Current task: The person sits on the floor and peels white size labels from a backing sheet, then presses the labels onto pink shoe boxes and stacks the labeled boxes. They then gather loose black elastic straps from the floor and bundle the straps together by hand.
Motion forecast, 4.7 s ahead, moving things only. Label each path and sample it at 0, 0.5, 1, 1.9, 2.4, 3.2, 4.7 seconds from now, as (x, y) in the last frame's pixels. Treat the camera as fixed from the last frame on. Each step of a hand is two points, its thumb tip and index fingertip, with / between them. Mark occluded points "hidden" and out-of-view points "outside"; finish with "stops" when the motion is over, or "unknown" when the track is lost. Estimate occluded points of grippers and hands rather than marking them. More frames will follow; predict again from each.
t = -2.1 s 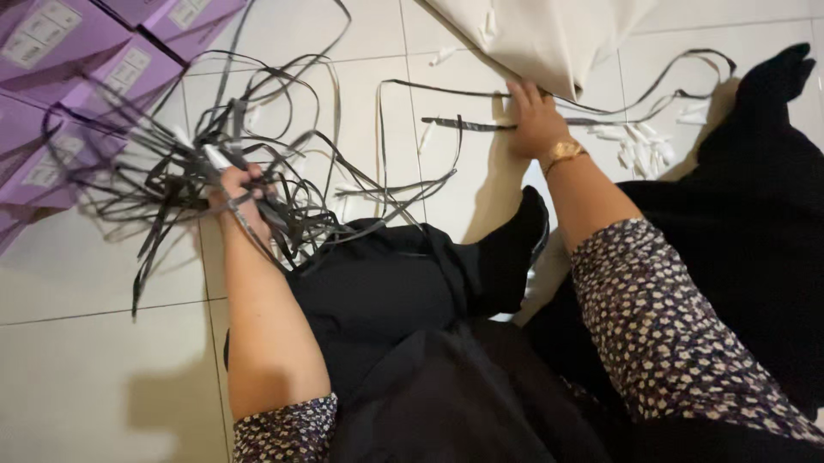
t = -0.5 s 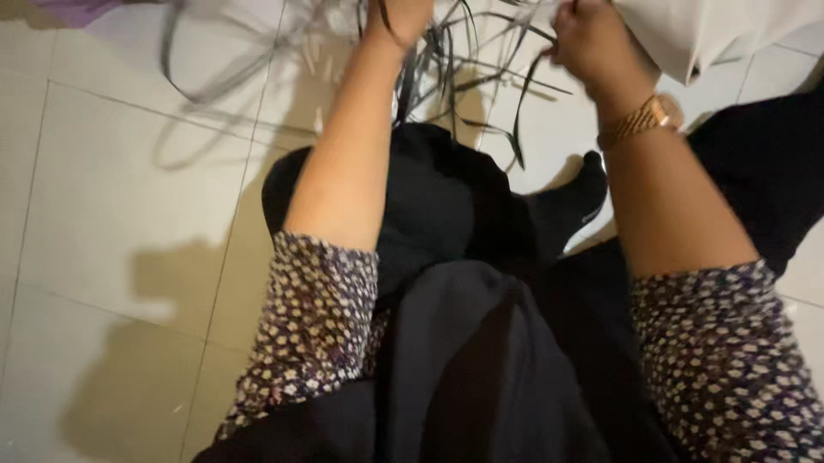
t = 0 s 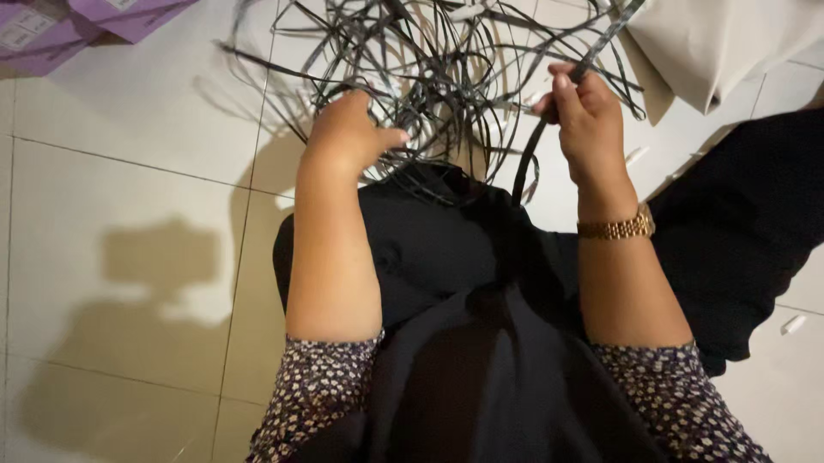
black strap bundle: (566, 84) (519, 118) (555, 117) (513, 70) (425, 66) (494, 83) (435, 72)
left hand: (408, 136)/(370, 116) (485, 101)/(511, 74) (527, 105)/(537, 108) (493, 72)/(514, 84) (423, 42)/(436, 62) (484, 89)/(487, 127) (439, 41)/(460, 61)
right hand: (562, 75)/(550, 71) (521, 126)/(504, 140) (585, 126)/(571, 129) (539, 48)/(525, 45) (476, 191)/(456, 173) (494, 120)/(504, 104) (470, 153)/(458, 129)

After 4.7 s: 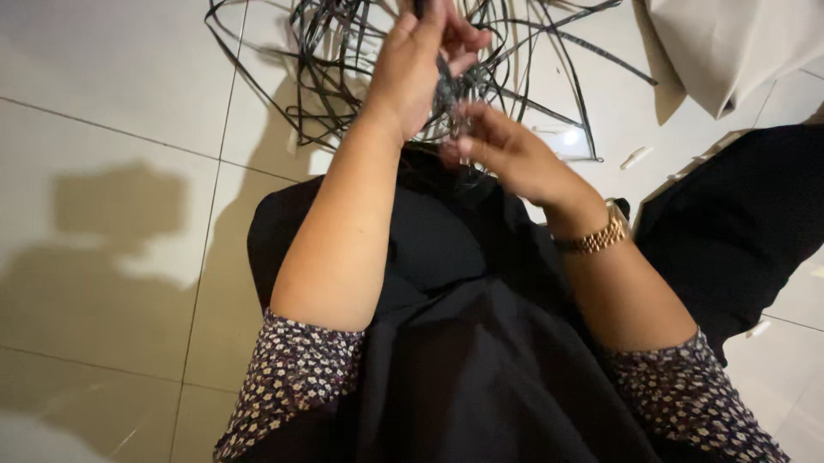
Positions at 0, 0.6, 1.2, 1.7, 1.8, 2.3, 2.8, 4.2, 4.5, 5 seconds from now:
black strap bundle: (431, 39) (502, 55) (510, 67) (422, 32) (405, 36) (458, 33) (492, 50) (340, 29) (452, 51) (532, 87)
left hand: (439, 0)/(461, 28) (505, 55)/(514, 80) (530, 88)/(528, 84) outside/(420, 21) outside/(395, 12) (487, 38)/(482, 49) (516, 84)/(511, 53) outside outside/(446, 45) (567, 72)/(533, 113)
right hand: (463, 139)/(452, 109) (514, 78)/(517, 81) outside/(547, 4) (451, 105)/(461, 39) (442, 134)/(443, 77) (501, 93)/(512, 88) (497, 23)/(509, 23) (567, 124)/(556, 119) (505, 205)/(503, 135) (587, 195)/(587, 182)

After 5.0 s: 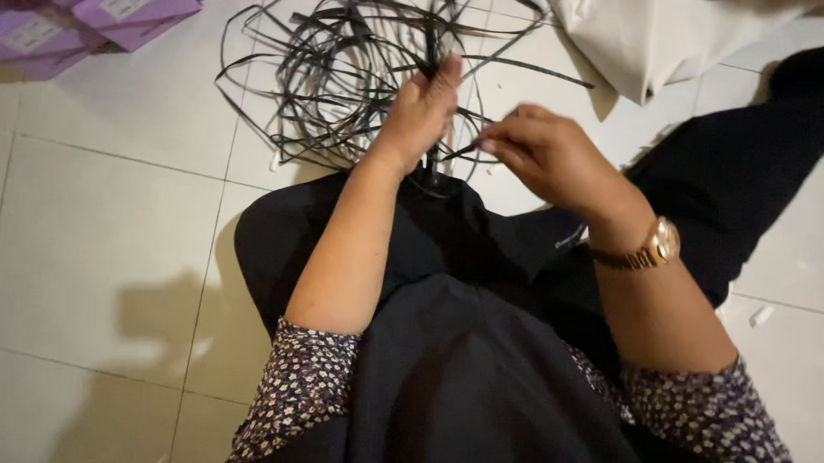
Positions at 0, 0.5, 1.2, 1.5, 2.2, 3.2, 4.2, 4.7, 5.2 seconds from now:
black strap bundle: (434, 80) (447, 84) (398, 70) (313, 82) (340, 94) (380, 88) (293, 55) (370, 91) (356, 104)
left hand: (448, 61)/(447, 104) (479, 105)/(456, 126) (421, 73)/(432, 98) (313, 62)/(355, 78) (377, 113)/(373, 105) (399, 94)/(408, 96) (301, 33)/(326, 75) (400, 105)/(398, 102) (378, 108)/(384, 127)
right hand: (487, 152)/(487, 142) (478, 65)/(482, 53) (374, 18)/outside (358, 126)/(356, 87) (368, 110)/(367, 92) (395, 63)/(387, 65) (380, 124)/(375, 113) (393, 132)/(385, 119) (412, 72)/(407, 58)

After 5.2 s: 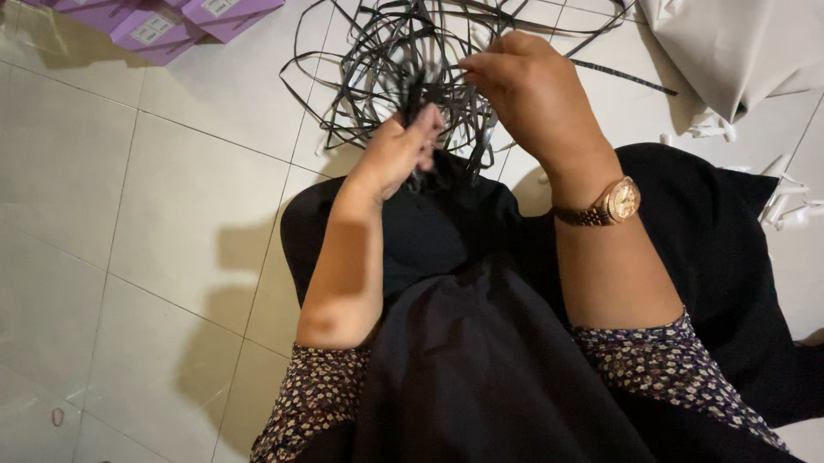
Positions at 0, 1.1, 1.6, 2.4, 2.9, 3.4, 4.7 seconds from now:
black strap bundle: (413, 105) (264, 113) (408, 108) (411, 108) (432, 126) (318, 120) (417, 121)
left hand: (435, 112)/(441, 131) (243, 81)/(291, 100) (450, 128)/(440, 118) (442, 107)/(446, 109) (457, 146)/(457, 138) (311, 97)/(353, 111) (457, 148)/(433, 123)
right hand: (471, 79)/(467, 64) (441, 139)/(428, 132) (441, 106)/(440, 94) (451, 81)/(455, 77) (440, 92)/(438, 89) (409, 127)/(393, 114) (458, 97)/(445, 78)

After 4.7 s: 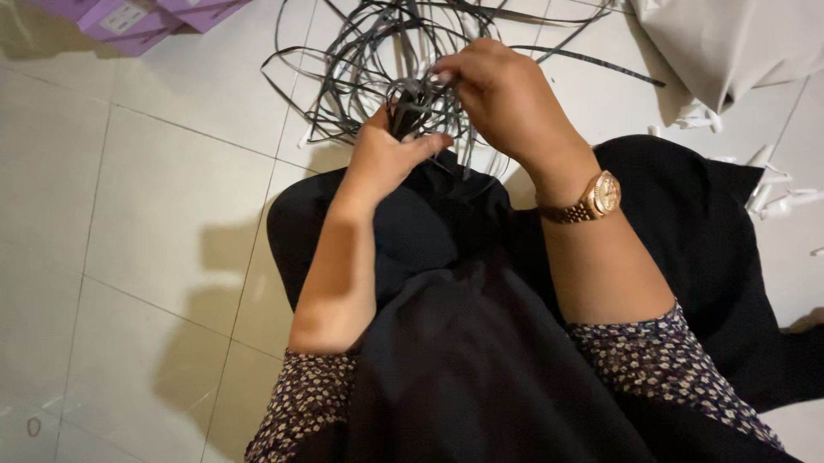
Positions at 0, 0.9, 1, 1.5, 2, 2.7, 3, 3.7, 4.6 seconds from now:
black strap bundle: (407, 113) (283, 108) (257, 110) (389, 106) (377, 110) (374, 100) (380, 100) (331, 103) (335, 91)
left hand: (448, 141)/(424, 115) (265, 77)/(311, 102) (241, 77)/(290, 105) (409, 106)/(422, 127) (413, 105)/(411, 129) (401, 82)/(419, 111) (396, 82)/(437, 96) (345, 81)/(372, 78) (364, 75)/(386, 58)
right hand: (450, 87)/(436, 67) (406, 139)/(390, 122) (411, 137)/(396, 132) (413, 134)/(423, 115) (452, 65)/(450, 58) (470, 105)/(477, 111) (478, 168)/(477, 168) (633, 33)/outside (529, 108)/(528, 82)

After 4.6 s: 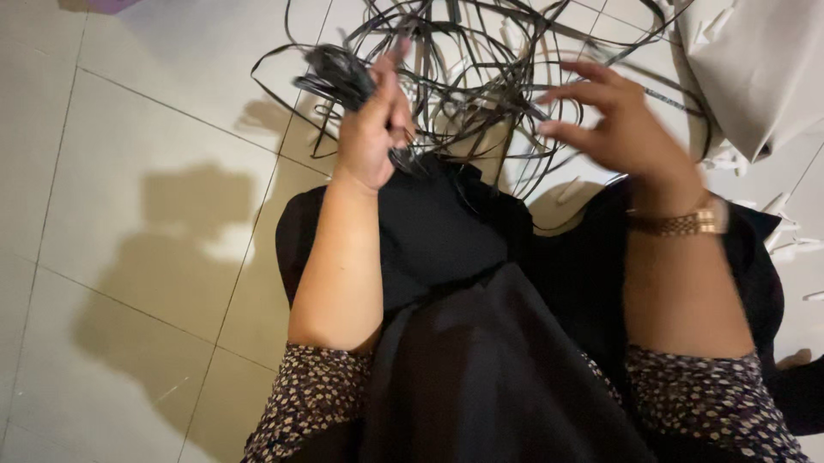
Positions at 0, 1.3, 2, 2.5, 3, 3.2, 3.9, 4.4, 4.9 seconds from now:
black strap bundle: (354, 90) (192, 156) (352, 91) (257, 104) (382, 118) (461, 149) (401, 98) (397, 91) (394, 89)
left hand: (388, 79)/(409, 62) (184, 110)/(184, 93) (379, 69)/(395, 64) (252, 60)/(267, 41) (425, 100)/(440, 98) (498, 139)/(505, 144) (437, 110)/(442, 96) (415, 76)/(437, 111) (409, 82)/(441, 107)
right hand: (544, 130)/(545, 104) (782, 125)/(810, 110) (452, 157)/(443, 162) (724, 117)/(707, 107) (646, 54)/(662, 16) (530, 61)/(501, 64) (450, 142)/(448, 143) (443, 145)/(455, 144) (445, 127)/(447, 122)

